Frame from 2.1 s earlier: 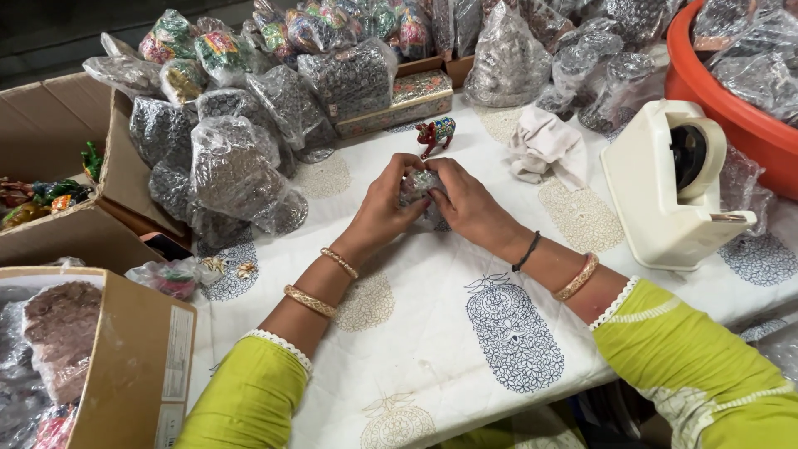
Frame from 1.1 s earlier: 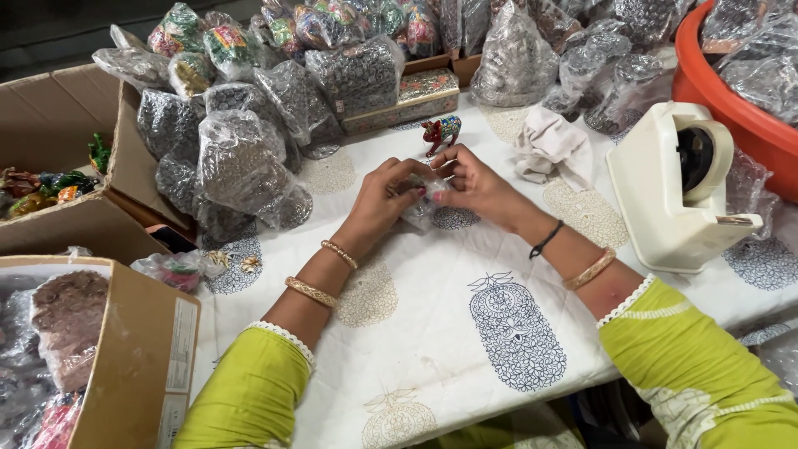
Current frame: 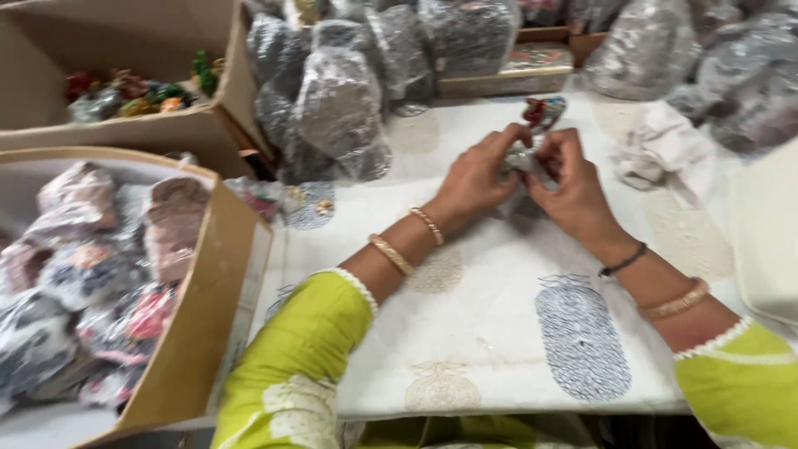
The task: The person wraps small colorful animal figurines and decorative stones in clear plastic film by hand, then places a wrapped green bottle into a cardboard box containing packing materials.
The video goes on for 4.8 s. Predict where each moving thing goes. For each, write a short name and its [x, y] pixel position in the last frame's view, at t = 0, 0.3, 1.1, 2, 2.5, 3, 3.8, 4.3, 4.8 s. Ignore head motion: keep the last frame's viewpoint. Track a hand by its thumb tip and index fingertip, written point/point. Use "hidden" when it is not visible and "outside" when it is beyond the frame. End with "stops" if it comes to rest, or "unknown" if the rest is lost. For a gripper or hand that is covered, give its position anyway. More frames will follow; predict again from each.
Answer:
small plastic-wrapped figurine: [522, 165] [525, 175] [519, 184] [520, 182] [517, 181] [528, 186] [516, 175] [508, 169] [494, 173]
left hand: [517, 176]/[528, 138] [523, 189]/[528, 152] [521, 192]/[519, 148] [523, 190]/[521, 149] [522, 191]/[517, 149] [526, 193]/[527, 153] [515, 184]/[534, 149] [514, 180]/[521, 140] [509, 181]/[510, 154]
right hand: [525, 177]/[545, 149] [531, 180]/[549, 152] [531, 185]/[518, 171] [528, 191]/[518, 170] [527, 183]/[517, 170] [529, 179]/[528, 172] [529, 182]/[519, 155] [518, 187]/[522, 152] [542, 200]/[519, 186]

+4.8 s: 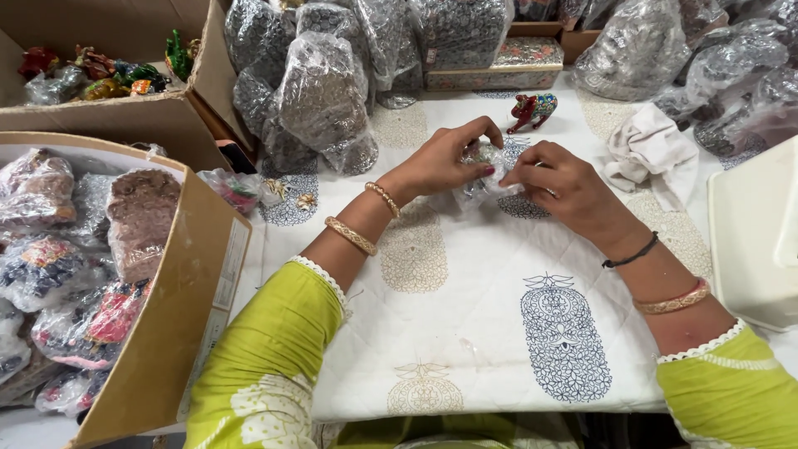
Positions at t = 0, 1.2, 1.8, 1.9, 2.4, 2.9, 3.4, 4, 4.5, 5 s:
small plastic-wrapped figurine: [481, 166] [493, 175] [499, 179] [501, 177] [499, 176] [498, 176] [506, 172] [519, 160] stops
left hand: [496, 175]/[499, 147] [498, 181]/[505, 156] [508, 187]/[513, 157] [515, 183]/[515, 155] [515, 176]/[500, 150] [490, 188]/[498, 157] [502, 181]/[503, 160] [484, 195]/[508, 153] [496, 190]/[513, 173] [506, 192]/[517, 168]
right hand: [527, 196]/[506, 181] [499, 193]/[516, 149] [507, 186]/[530, 147] [510, 190]/[526, 153] [502, 197]/[511, 145] [504, 194]/[511, 152] [503, 192]/[508, 152] [529, 162]/[530, 136] [519, 167]/[522, 144] [525, 167]/[530, 142]

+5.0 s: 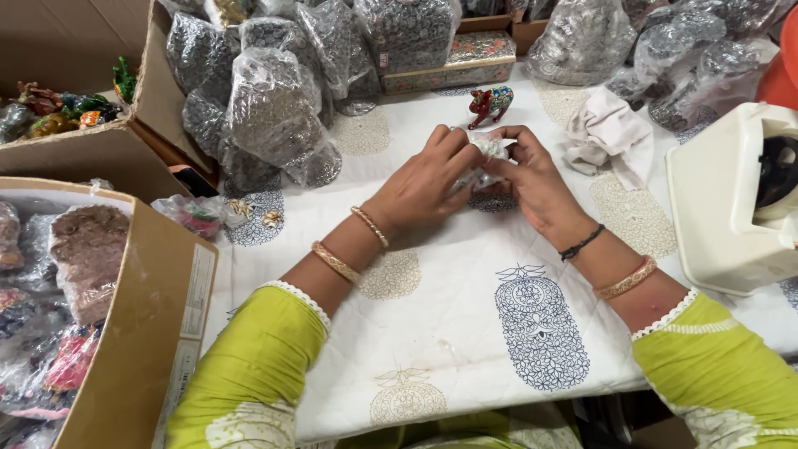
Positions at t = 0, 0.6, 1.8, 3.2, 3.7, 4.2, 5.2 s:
small plastic-wrapped figurine: [486, 155] [489, 155] [473, 165] [475, 169] [478, 170] [478, 170] [484, 165]
left hand: [472, 188]/[479, 163] [463, 192]/[479, 176] [470, 185]/[461, 148] [468, 188]/[465, 155] stops
right hand: [490, 161]/[493, 136] [488, 161]/[492, 140] [477, 188]/[476, 145] [485, 174]/[474, 146] [479, 191]/[474, 143] [481, 193]/[475, 145] [482, 195]/[486, 136]

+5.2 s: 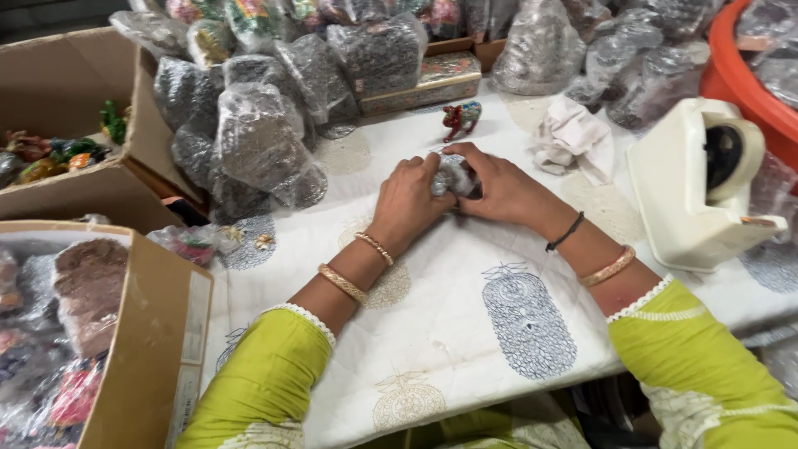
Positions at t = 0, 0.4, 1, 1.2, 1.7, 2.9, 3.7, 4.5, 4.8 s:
right hand: [453, 204]/[450, 150] [599, 164]/[607, 146] [760, 208]/[749, 207] [756, 206]/[755, 204] [761, 206]/[775, 209] [743, 238]/[752, 242] [460, 193]/[464, 191] [459, 195]/[461, 198] [460, 194]/[466, 190]

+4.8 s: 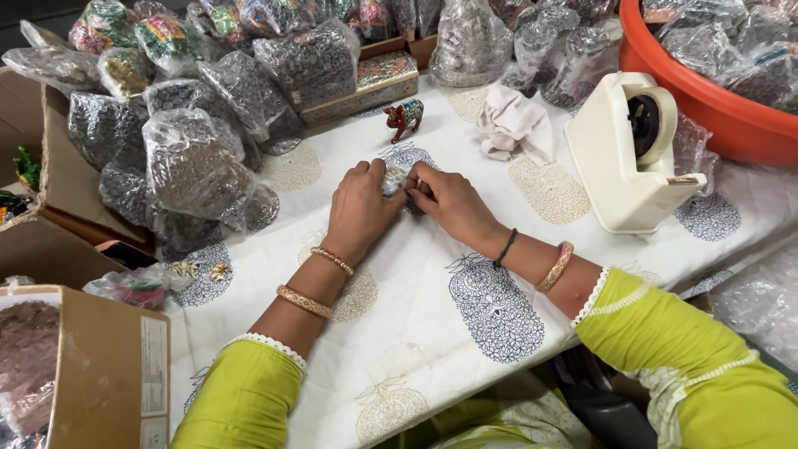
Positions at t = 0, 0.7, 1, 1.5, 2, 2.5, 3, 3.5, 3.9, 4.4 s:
small plastic-wrapped figurine: [394, 181] [405, 177] [401, 177] [399, 182] [400, 181] [397, 182] [402, 182] [394, 174] [395, 142] [396, 154]
left hand: [403, 194]/[381, 180] [398, 189]/[384, 178] [402, 193]/[385, 177] [403, 206]/[388, 177] [405, 204]/[387, 178] [406, 203]/[386, 177] [404, 204]/[385, 175] [380, 162]/[382, 173] [394, 155]/[386, 128] [396, 165]/[393, 152]
right hand: [410, 192]/[416, 187] [409, 191]/[407, 158] [404, 187]/[404, 162] [405, 187]/[407, 167] [404, 189]/[405, 170] [408, 179]/[407, 164] [408, 196]/[404, 163] [408, 192]/[400, 161] [413, 156]/[411, 139] [412, 155]/[415, 125]

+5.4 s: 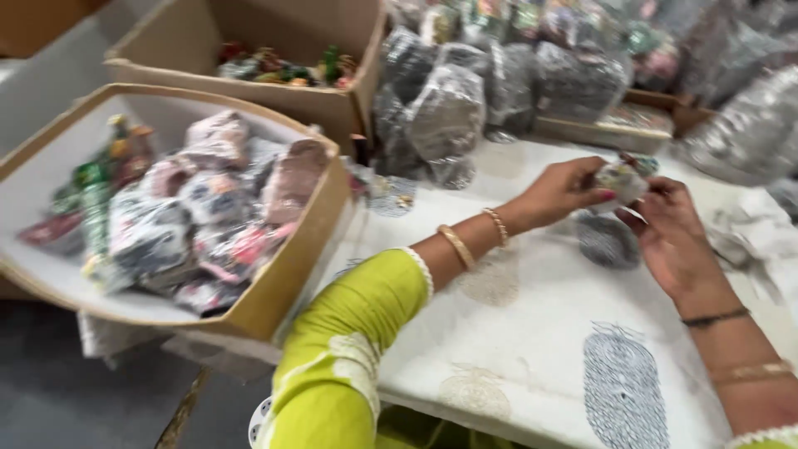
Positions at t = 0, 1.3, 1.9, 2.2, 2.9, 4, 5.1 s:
small plastic-wrapped figurine: [620, 183] [198, 292] hidden hidden hidden hidden hidden
left hand: [610, 196]/[606, 175] [197, 299]/[208, 274] [417, 160]/[391, 140] [659, 173]/[662, 147] [647, 230]/[635, 223] [633, 221]/[625, 213] [630, 227]/[624, 218]
right hand: [651, 200]/[652, 184] [614, 198]/[602, 200] [659, 265]/[670, 272] [706, 237]/[724, 255] [735, 198]/[770, 172] outside outside

